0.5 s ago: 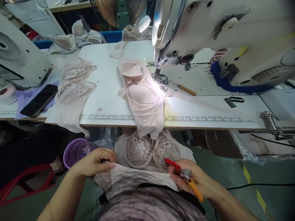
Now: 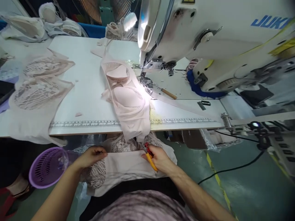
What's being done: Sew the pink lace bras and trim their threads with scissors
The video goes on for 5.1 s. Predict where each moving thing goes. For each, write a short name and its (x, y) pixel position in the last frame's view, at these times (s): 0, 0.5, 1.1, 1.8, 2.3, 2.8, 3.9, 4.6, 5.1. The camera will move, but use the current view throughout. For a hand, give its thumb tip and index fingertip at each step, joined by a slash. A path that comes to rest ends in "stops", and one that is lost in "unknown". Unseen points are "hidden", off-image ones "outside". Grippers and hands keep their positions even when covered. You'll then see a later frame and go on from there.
red and orange handled scissors: (149, 157) (150, 151) (170, 165) (159, 158) (157, 157) (156, 156) (148, 164) stops
pink lace bra: (121, 171) (119, 168) (130, 180) (127, 168) (127, 164) (130, 160) (132, 167) stops
left hand: (108, 154)/(105, 159) (107, 152)/(104, 158) (105, 173)/(105, 179) (116, 149)/(116, 150) (149, 156)/(145, 163) (148, 155)/(145, 162) (129, 154)/(122, 163) (127, 153)/(125, 161) (130, 153)/(126, 161)
right hand: (142, 155)/(149, 155) (145, 150)/(149, 152) (158, 163)/(159, 167) (150, 158)/(154, 154) unknown

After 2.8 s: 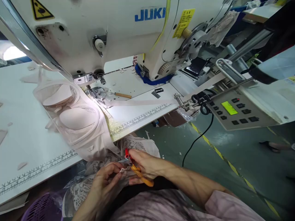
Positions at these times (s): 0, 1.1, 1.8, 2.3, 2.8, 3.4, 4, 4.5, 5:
red and orange handled scissors: (133, 165) (129, 176) (130, 176) (127, 176) (126, 177) (123, 172) (128, 174) (127, 177) (127, 179)
pink lace bra: (104, 187) (105, 196) (103, 195) (104, 197) (104, 197) (103, 200) (101, 204) stops
left hand: (122, 171)/(122, 179) (96, 185)/(95, 196) (96, 184)/(97, 192) (96, 183)/(97, 192) (96, 183)/(96, 195) (93, 187)/(93, 196) (90, 189)/(90, 197) (91, 186)/(92, 193) (90, 185)/(91, 192)
right hand: (125, 176)/(131, 162) (131, 183)/(133, 176) (126, 194)/(133, 174) (126, 199)/(129, 174) (124, 195)/(135, 181) (119, 193)/(127, 174) (127, 192)/(132, 177) (126, 200)/(131, 176) (124, 202)/(132, 179)

